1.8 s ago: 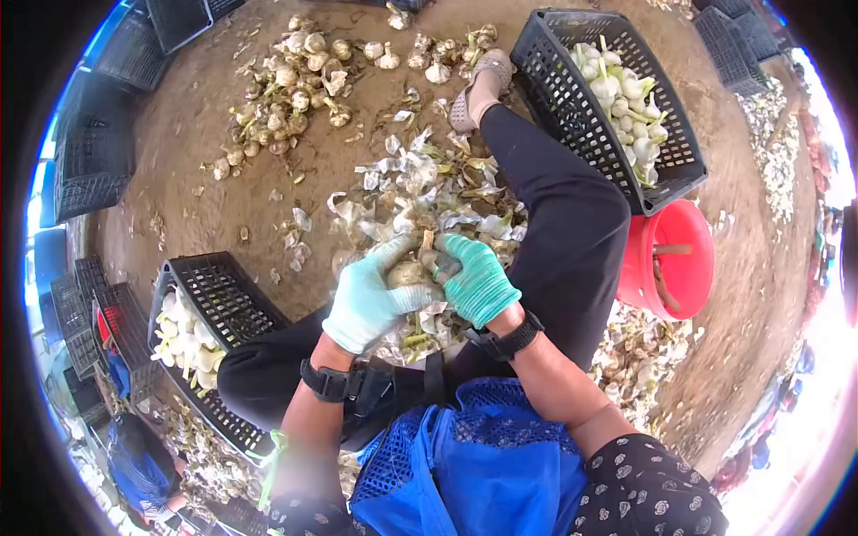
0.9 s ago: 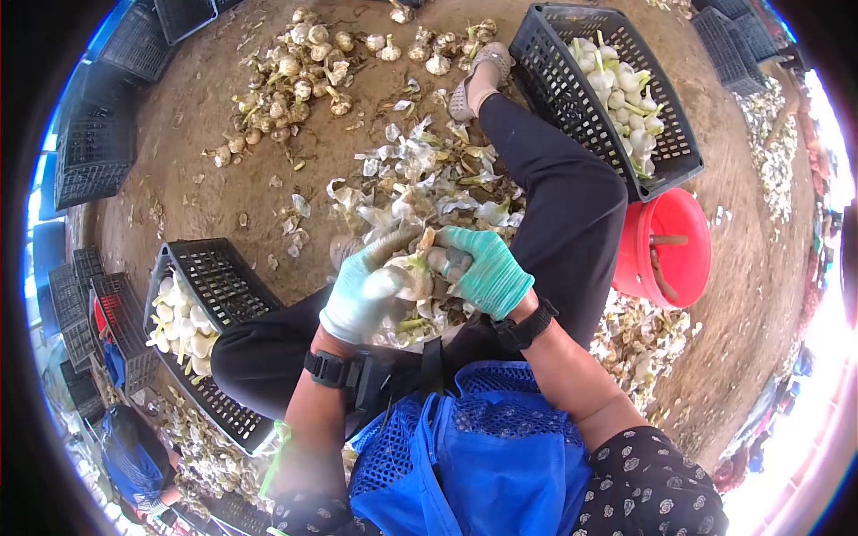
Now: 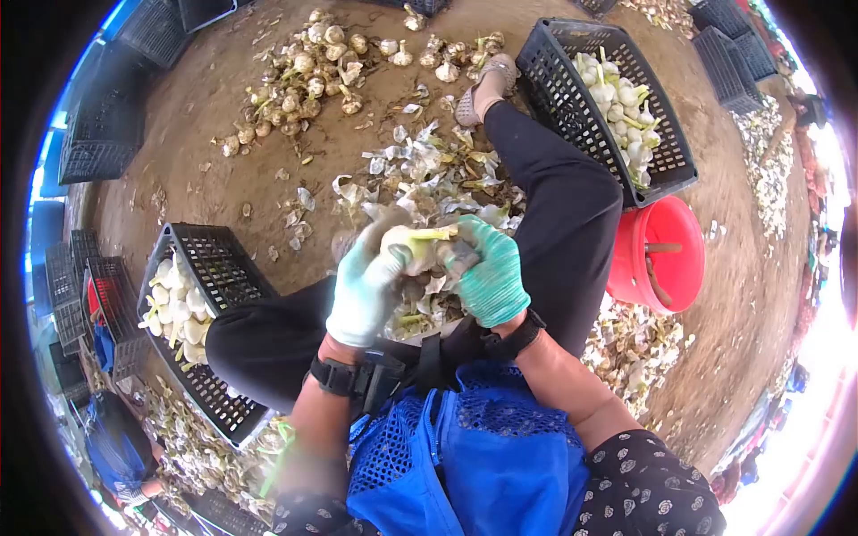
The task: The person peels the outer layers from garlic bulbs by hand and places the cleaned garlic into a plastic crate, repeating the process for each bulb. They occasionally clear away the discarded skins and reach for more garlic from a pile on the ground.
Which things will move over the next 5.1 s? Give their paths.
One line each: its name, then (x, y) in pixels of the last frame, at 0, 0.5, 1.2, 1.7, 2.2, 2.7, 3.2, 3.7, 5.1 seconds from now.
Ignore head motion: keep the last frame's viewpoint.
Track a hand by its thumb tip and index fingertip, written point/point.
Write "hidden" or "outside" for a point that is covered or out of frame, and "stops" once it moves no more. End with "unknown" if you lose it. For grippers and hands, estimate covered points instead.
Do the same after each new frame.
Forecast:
garlic bulb: (408, 249) (357, 247) (397, 267) (390, 265) (393, 266) (389, 259) (392, 275) (392, 274) (403, 246)
small knife: (456, 253) (469, 232) (437, 256) (461, 238) (439, 269) (431, 277) (435, 275) (439, 273) (470, 252)
left hand: (399, 245)/(407, 221) (308, 241)/(359, 229) (366, 256)/(391, 246) (371, 278)/(386, 234) (378, 284)/(389, 243) (381, 282)/(372, 237) (371, 287)/(384, 246) (368, 283)/(381, 245) (391, 203)/(419, 202)
right hand: (456, 251)/(450, 239) (468, 224)/(464, 228) (423, 254)/(424, 239) (456, 223)/(451, 219) (431, 267)/(426, 244) (420, 276)/(428, 260) (415, 265)/(416, 242) (433, 266)/(433, 249) (467, 256)/(459, 220)

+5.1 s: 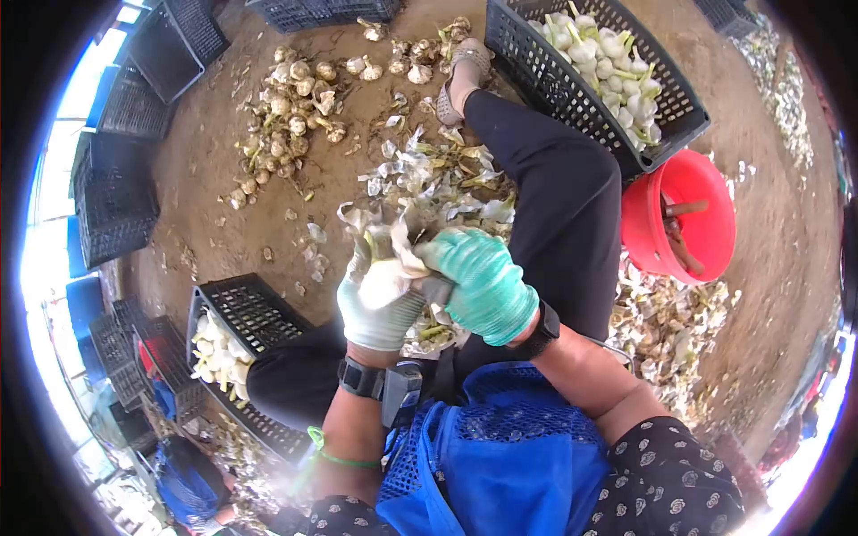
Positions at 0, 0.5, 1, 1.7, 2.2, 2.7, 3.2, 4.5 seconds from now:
garlic bulb: (385, 281) (457, 249) (654, 121) (595, 60) (570, 29) (150, 291) hidden hidden
small knife: (432, 287) (599, 181) (684, 126) hidden hidden hidden hidden (472, 1)
left hand: (356, 249)/(389, 235) (403, 211)/(419, 196) (484, 137)/(481, 135) (389, 183)/(399, 183) (363, 215)/(377, 215) (321, 384)/(328, 348) (310, 433)/(314, 408) (123, 183)/(133, 172)
right hand: (432, 290)/(413, 258) (503, 263)/(507, 196) (680, 113)/(682, 102) (609, 40)/(610, 30) (586, 10)/(589, 7) (133, 248)/(118, 241) (58, 345)/(49, 277) outside/(477, 2)

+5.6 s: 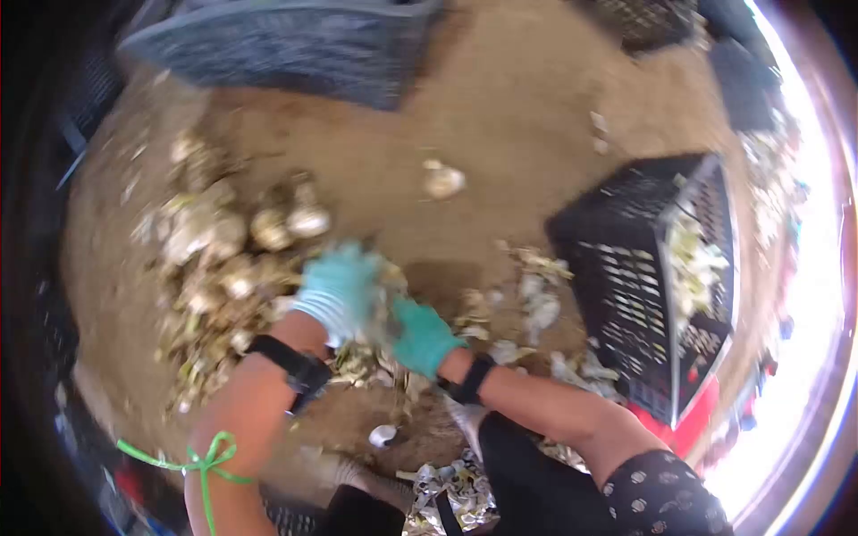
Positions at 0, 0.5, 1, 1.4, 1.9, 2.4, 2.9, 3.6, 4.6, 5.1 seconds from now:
garlic bulb: hidden hidden hidden hidden hidden (189, 513) hidden outside outside outside
small knife: hidden (206, 137) (182, 215) (271, 343) (370, 140) outside hidden outside outside outside
pile of unpeeled garlic: (228, 275) (245, 285) (281, 294) (342, 379) (349, 387) stops
left hand: (368, 296)/(375, 263) (144, 314)/(125, 291) (172, 274)/(160, 254) (263, 405)/(246, 368) (184, 412)/(168, 406) (214, 526)/(177, 497) unknown
right hand: (373, 328)/(387, 303) (190, 162)/(201, 135) (176, 224)/(169, 187) (266, 353)/(244, 306) (357, 159)/(360, 131) outside unknown

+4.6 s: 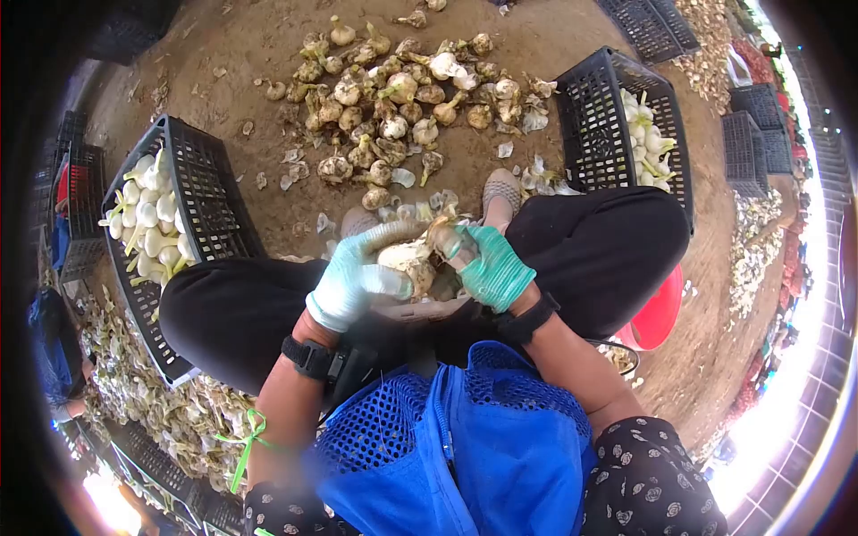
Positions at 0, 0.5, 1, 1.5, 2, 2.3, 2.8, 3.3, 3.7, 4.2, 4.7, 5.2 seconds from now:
garlic bulb: (406, 268) (404, 262) (384, 223) (366, 209) (355, 231) (363, 211) (366, 220) (358, 223) (372, 240) (371, 234) (346, 245) (368, 220)
small knife: (457, 245) (457, 250) (440, 222) (444, 215) (480, 185) (415, 235) (440, 207) (425, 210) (419, 226) (430, 215) (407, 231) (403, 226)
left hand: (407, 286)/(418, 236) (379, 265)/(411, 227) (357, 207)/(400, 191) (337, 193)/(381, 189) (350, 242)/(371, 195) (374, 225)/(367, 181) (350, 214)/(351, 204) (328, 198)/(335, 195) (340, 202)/(367, 197) (349, 200)/(356, 199) (322, 214)/(329, 211) (353, 190)/(360, 192)
right hand: (434, 249)/(434, 250) (433, 248)/(430, 242) (435, 223)/(427, 212) (423, 209)/(413, 201) (476, 190)/(479, 187) (401, 230)/(408, 210) (426, 206)/(428, 192) (418, 215)/(420, 204) (400, 226)/(402, 213) (411, 208)/(414, 205) (400, 229)/(402, 219) (386, 227)/(402, 213)

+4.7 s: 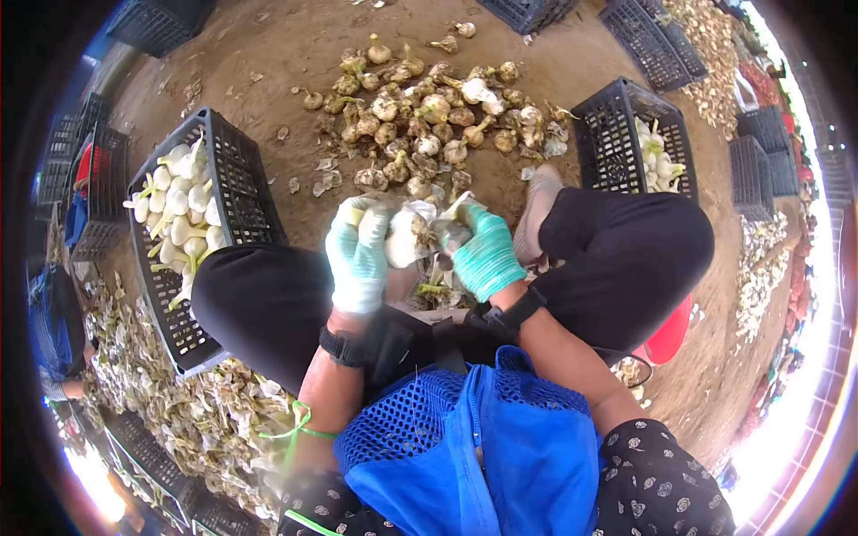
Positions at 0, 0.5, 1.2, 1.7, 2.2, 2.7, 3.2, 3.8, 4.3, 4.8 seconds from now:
garlic bulb: (405, 236) (417, 220) (412, 226) (416, 222) (384, 230) (348, 209) (387, 224) (196, 226) hidden hidden
garlic bulb: hidden hidden hidden hidden hidden hidden hidden hidden (374, 176) (442, 218)
small knife: (452, 233) (446, 230) (441, 228) (455, 231) (451, 229) (427, 279) (408, 243) (431, 226) (447, 206) (468, 211)
left hand: (381, 207)/(385, 207) (403, 193)/(408, 196) (406, 195)/(409, 199) (405, 196)/(409, 200) (336, 185)/(374, 185) (350, 185)/(367, 188) (350, 194)/(369, 203) (272, 152)/(299, 142) (388, 185)/(363, 166) (457, 233)/(446, 182)
right hand: (447, 230)/(446, 223) (431, 229)/(445, 219) (430, 234)/(437, 221) (439, 229)/(448, 219) (449, 234)/(447, 210) (425, 274)/(419, 260) (402, 240)/(405, 221) (427, 223)/(431, 214) (442, 207)/(435, 194) (455, 215)/(464, 201)

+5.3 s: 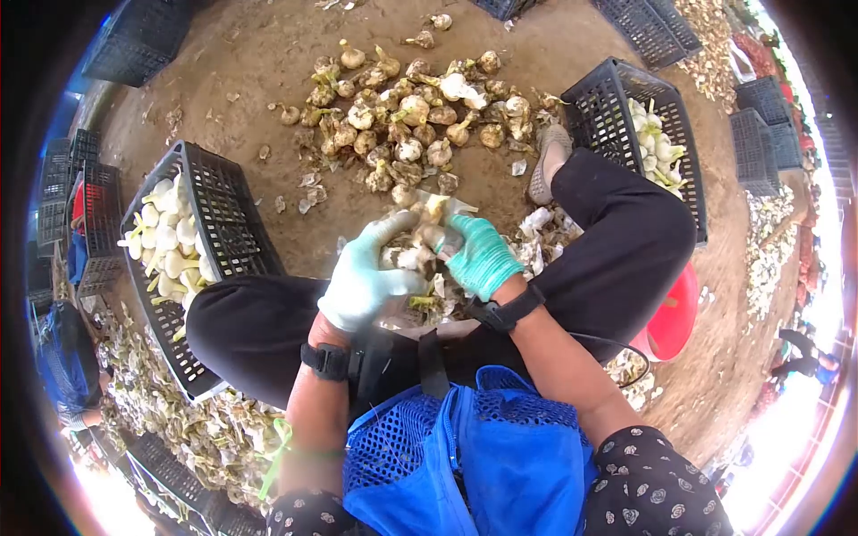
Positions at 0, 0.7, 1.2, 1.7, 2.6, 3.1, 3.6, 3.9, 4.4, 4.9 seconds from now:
garlic bulb: (408, 255) (401, 255) (406, 252) (414, 214) (410, 225) (420, 231) (414, 234) (409, 231) (399, 231) (401, 235)
small knife: (445, 240) (451, 241) (450, 239) (455, 238) (466, 236) (480, 226) (478, 233) (463, 231) (463, 231) (430, 238)
left hand: (417, 279)/(412, 220) (404, 281)/(407, 222) (410, 279)/(409, 221) (395, 242)/(397, 202) (417, 257)/(392, 191) (409, 245)/(416, 202) (362, 231)/(407, 199) (411, 264)/(398, 202) (378, 235)/(385, 216) (381, 231)/(390, 215)
right hand: (431, 238)/(439, 230) (438, 242)/(439, 238) (436, 243)/(444, 232) (459, 220)/(462, 217) (441, 230)/(442, 215) (461, 220)/(457, 211) (460, 232)/(456, 228) (452, 234)/(455, 212) (454, 227)/(451, 224) (418, 241)/(431, 212)

